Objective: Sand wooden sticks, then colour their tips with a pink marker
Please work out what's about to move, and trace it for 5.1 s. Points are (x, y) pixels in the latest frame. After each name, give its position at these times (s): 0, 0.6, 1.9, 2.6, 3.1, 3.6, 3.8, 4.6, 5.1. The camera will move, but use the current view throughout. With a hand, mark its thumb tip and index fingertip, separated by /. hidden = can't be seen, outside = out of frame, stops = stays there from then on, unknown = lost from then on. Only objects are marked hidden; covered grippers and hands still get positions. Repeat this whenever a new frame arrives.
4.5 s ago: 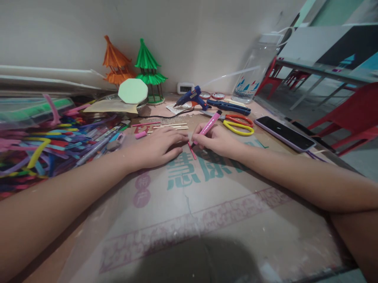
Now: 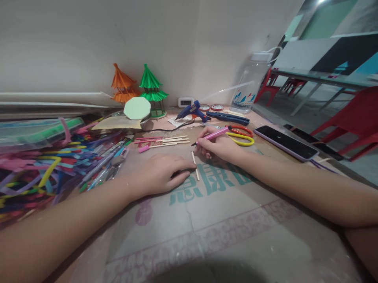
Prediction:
right hand: (196, 140)/(199, 141) (194, 144)/(200, 145) (194, 144)/(199, 145) (194, 144)/(199, 145) (194, 149)/(200, 149) (194, 152)/(200, 151) (193, 149)/(200, 148) (194, 149)/(200, 149) (194, 144)/(200, 144)

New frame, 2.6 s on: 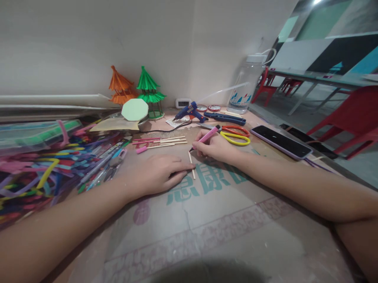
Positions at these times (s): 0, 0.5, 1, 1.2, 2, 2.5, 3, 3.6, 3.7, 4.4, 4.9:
right hand: (191, 145)/(196, 146) (191, 149)/(197, 149) (191, 152)/(197, 151) (190, 149)/(197, 149) (191, 149)/(197, 149) (191, 144)/(197, 145) stops

